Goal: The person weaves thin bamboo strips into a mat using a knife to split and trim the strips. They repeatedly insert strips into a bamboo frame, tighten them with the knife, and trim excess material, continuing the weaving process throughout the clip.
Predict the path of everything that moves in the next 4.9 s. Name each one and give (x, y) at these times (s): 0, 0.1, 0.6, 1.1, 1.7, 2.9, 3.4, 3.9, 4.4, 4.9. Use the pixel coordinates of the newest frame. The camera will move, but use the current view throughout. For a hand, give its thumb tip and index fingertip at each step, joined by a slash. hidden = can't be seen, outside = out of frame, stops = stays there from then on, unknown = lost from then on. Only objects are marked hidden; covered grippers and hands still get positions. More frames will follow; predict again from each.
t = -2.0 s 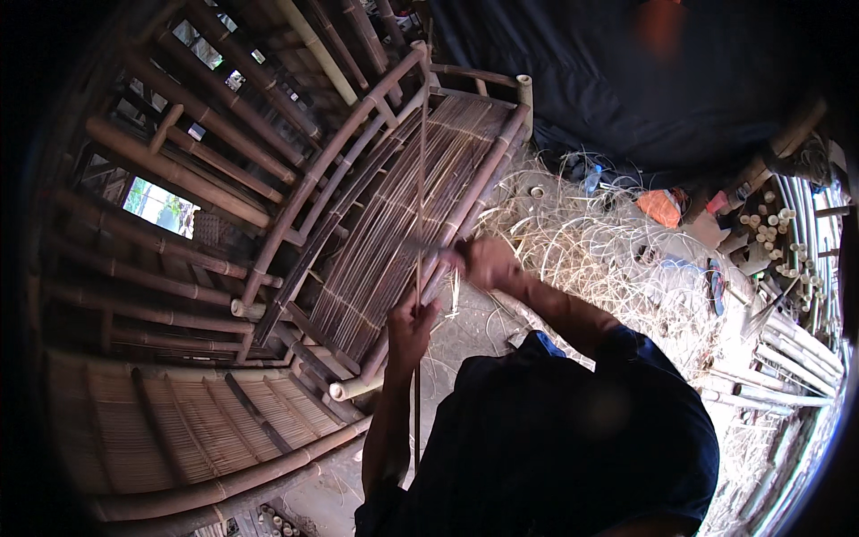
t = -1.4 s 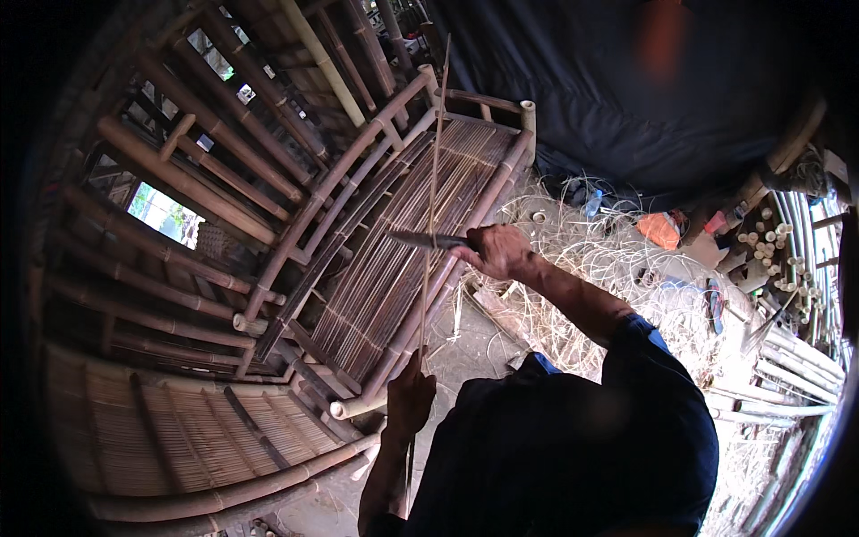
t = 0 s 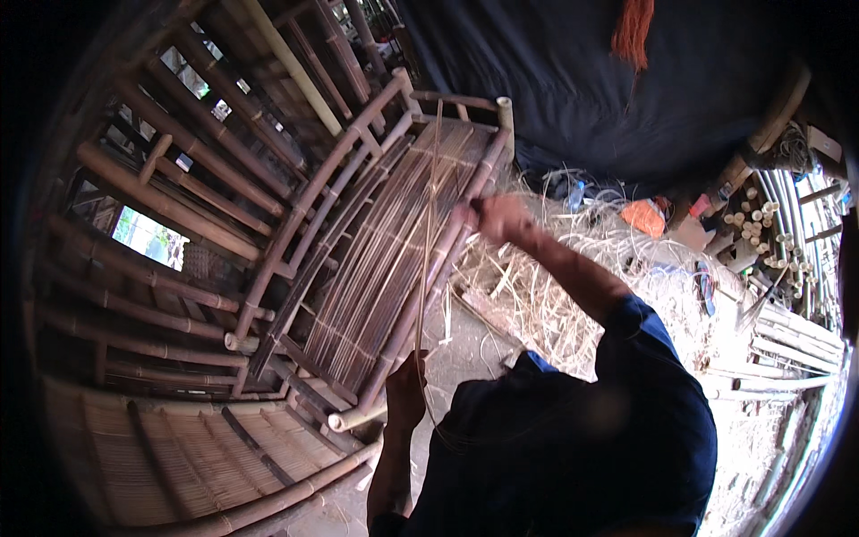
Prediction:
large knife with dark handle: (456, 208) (457, 186) (531, 164) (475, 246) (446, 291) (492, 162) (409, 274) (453, 197) (514, 178) (462, 183)
thin bamboo strip: (424, 275) (432, 280) (426, 286) (453, 306) (430, 302) (461, 278) (406, 255) (426, 280) (432, 287) (441, 303)
left hand: (419, 365)/(424, 358) (421, 378)/(427, 373) (417, 421)/(425, 409) (412, 377)/(417, 387) (450, 338)/(441, 329) (429, 445)/(424, 422) (411, 305)/(415, 292) (426, 383)/(423, 362) (421, 406)/(423, 395) (426, 420)/(434, 424)
right hand: (458, 212)/(487, 214) (460, 207)/(490, 207) (509, 154)/(525, 170) (463, 264)/(464, 276) (453, 305)/(470, 293) (481, 176)/(478, 191) (421, 272)/(443, 247) (453, 208)/(472, 212) (493, 165)/(501, 178) (455, 208)/(459, 218)

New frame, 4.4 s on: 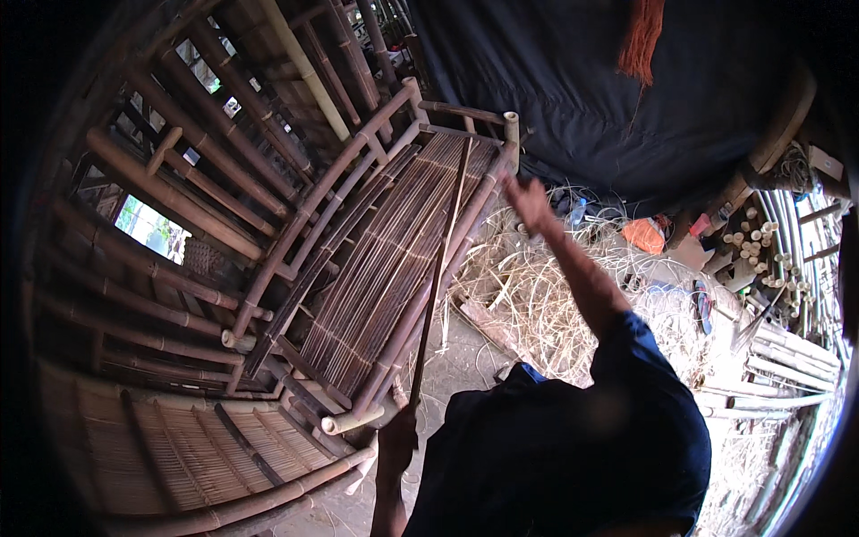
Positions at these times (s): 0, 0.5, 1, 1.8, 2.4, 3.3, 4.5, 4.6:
large knife with dark handle: (518, 192) (467, 194) (439, 327) (544, 173) (448, 334) (461, 213) (422, 291) (449, 239)
thin bamboo strip: (434, 295) (439, 312) (431, 314) (507, 323) (428, 314) (440, 305) (408, 310) (416, 314)
left hand: (417, 412)/(419, 401) (421, 426)/(428, 431) (429, 351)/(435, 355) (410, 476)/(411, 468) (440, 350)/(437, 360) (419, 395)/(414, 383) (389, 397)/(383, 377) (392, 401)/(386, 380)
right hand: (499, 178)/(506, 191) (459, 219)/(463, 229) (446, 337)/(462, 322) (526, 158)/(527, 173) (454, 341)/(469, 332) (452, 226)/(454, 242) (440, 272)/(460, 275) (446, 258)/(473, 257)

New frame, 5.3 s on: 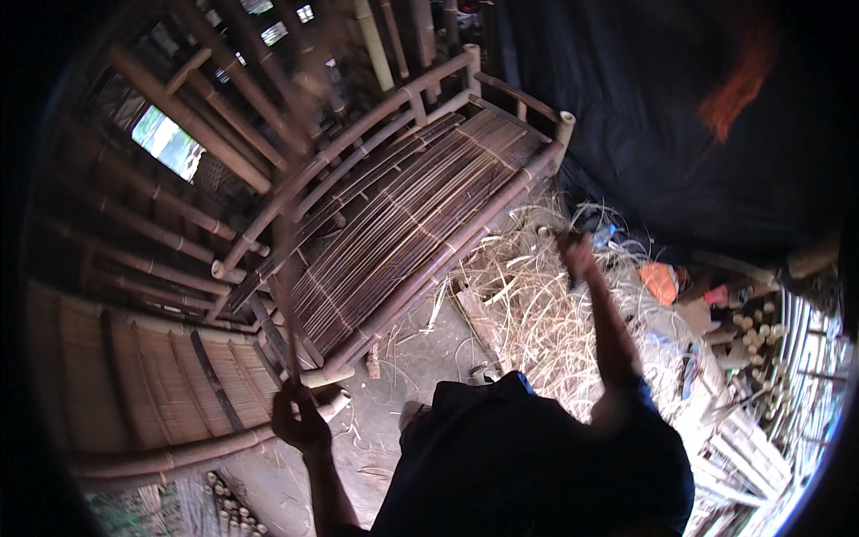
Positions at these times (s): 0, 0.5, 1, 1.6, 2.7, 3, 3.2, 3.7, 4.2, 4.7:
large knife with dark handle: (569, 244) (419, 246) (407, 191) (422, 160) hidden hidden hidden hidden hidden hidden
thin bamboo strip: (285, 255) (360, 334) (411, 250) (417, 228) (368, 251) (368, 251) (368, 251) (361, 250) (364, 253) (369, 253)
left hand: (298, 388)/(291, 378) (337, 322)/(335, 318) (335, 283)/(312, 254) (324, 255)/(326, 262) (323, 282)/(312, 280) (318, 280)/(303, 279) (320, 272)/(314, 275) (313, 254)/(315, 256) (316, 258)/(318, 265) (320, 265)/(320, 274)
right hand: (560, 248)/(553, 232) (406, 264)/(402, 278) (396, 210)/(396, 217) (414, 174)/(413, 180) (446, 305)/(460, 306) (454, 296)/(470, 298) (460, 298)/(474, 297) (457, 293)/(471, 293) (452, 292)/(466, 291) (452, 297)/(463, 296)

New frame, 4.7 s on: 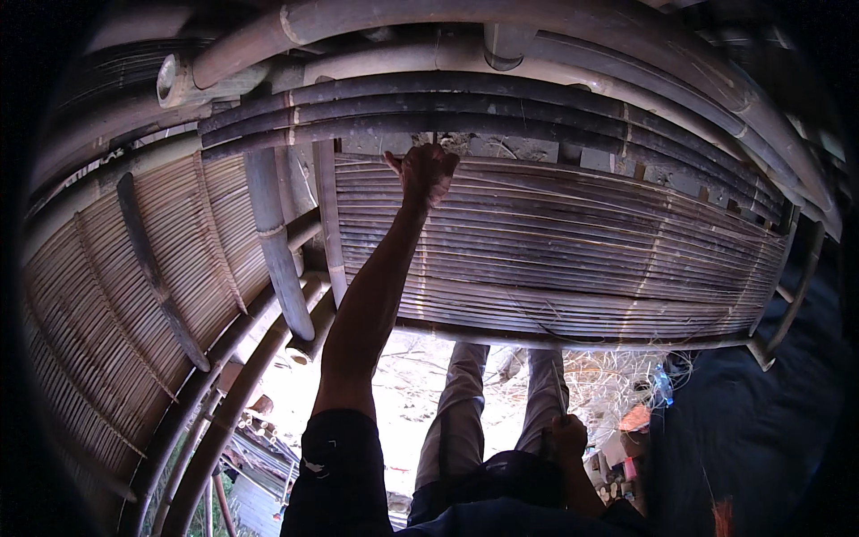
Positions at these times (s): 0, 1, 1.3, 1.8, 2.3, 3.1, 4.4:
large knife with dark handle: hidden hidden (558, 403) (625, 339) (670, 292) stops
thin bamboo strip: (537, 164) (552, 160) (573, 163) (616, 166) (652, 178) (655, 184) (665, 181)
left hand: (456, 153)/(442, 167) (430, 149)/(417, 140) (518, 184)/(514, 145) (535, 186)/(509, 144) (623, 189)/(597, 152) (623, 186)/(593, 159) (629, 206)/(618, 164)
right hand: (556, 418)/(562, 423) (551, 420)/(559, 427) (550, 419)/(557, 426) (599, 359)/(625, 351) (732, 240)/(737, 243) (770, 219)/(767, 215) (741, 218)/(742, 219)

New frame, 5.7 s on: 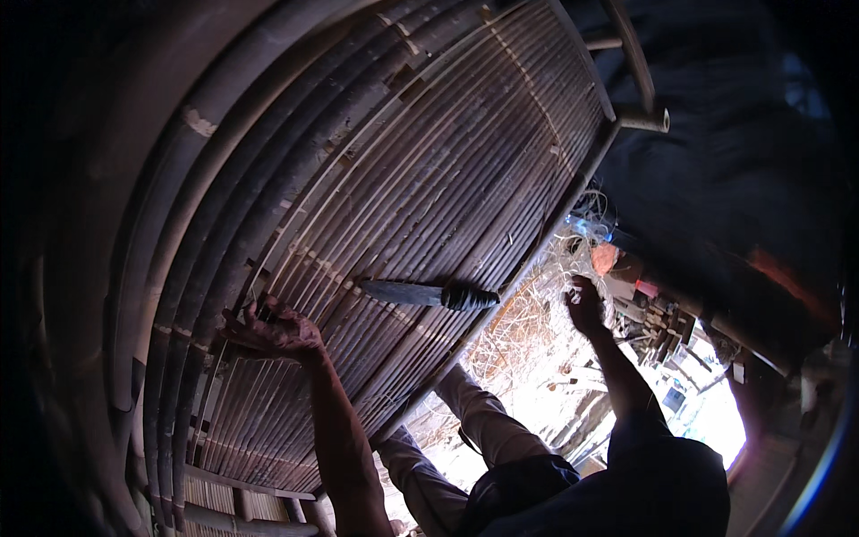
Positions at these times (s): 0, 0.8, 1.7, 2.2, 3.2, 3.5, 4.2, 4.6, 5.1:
large knife with dark handle: (429, 294) (459, 313) hidden hidden (574, 484) (591, 513) (619, 526) (626, 510) (586, 504)
thin bamboo strip: (322, 185) (316, 181) (276, 260) hidden hidden hidden hidden hidden hidden
wide bamboo slat: (275, 195) (275, 195) (236, 260) outside (590, 531) outside outside outside outside
left hand: (280, 314)/(243, 302) (249, 287)/(247, 294) (182, 410)/(181, 390) unknown
right hand: (563, 294)/(572, 275) (462, 320)/(466, 301) (520, 447)/(528, 441) (506, 432)/(510, 435) (549, 482)/(547, 475) (559, 510)/(564, 502) (590, 525)/(599, 514) (600, 511)/(608, 501) (563, 508)/(570, 498)

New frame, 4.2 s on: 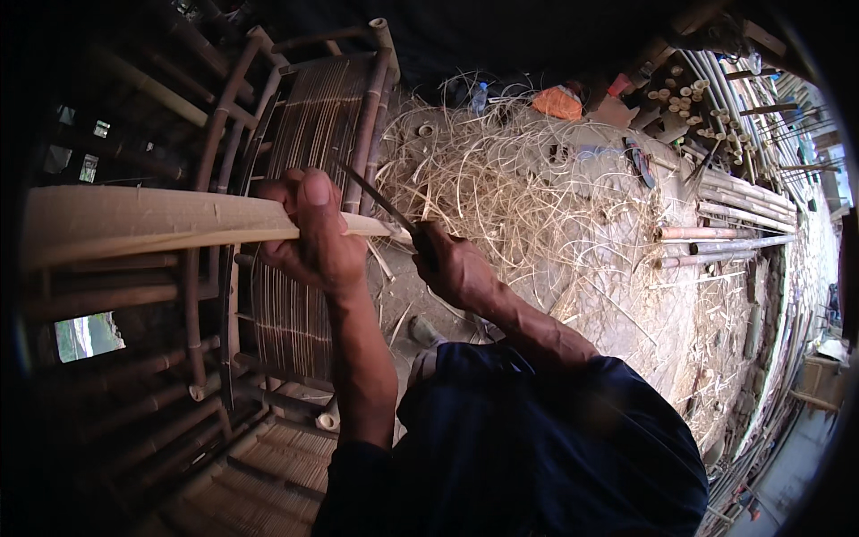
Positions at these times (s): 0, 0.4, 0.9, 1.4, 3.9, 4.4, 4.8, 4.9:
large knife with dark handle: (396, 215) (419, 199) (405, 239) (373, 255) (409, 266) (537, 257) (601, 337) (592, 350)
wide bamboo slat: (262, 219) (292, 178) (343, 236) (310, 273) (330, 312) (299, 280) (231, 219) (224, 189)
left hand: (311, 171)/(310, 213) (371, 106)/(360, 142) (318, 188)/(323, 216) (179, 268)/(224, 294) (92, 350)/(104, 341) (66, 373)/(69, 354) (73, 244)/(73, 224) (105, 178)/(108, 159)
right hand: (420, 260)/(426, 238) (439, 239)/(447, 219) (431, 274)/(432, 256) (402, 280)/(399, 265) (425, 278)/(429, 272) (547, 272)/(549, 271) (589, 349)/(592, 357) (580, 363)/(583, 370)

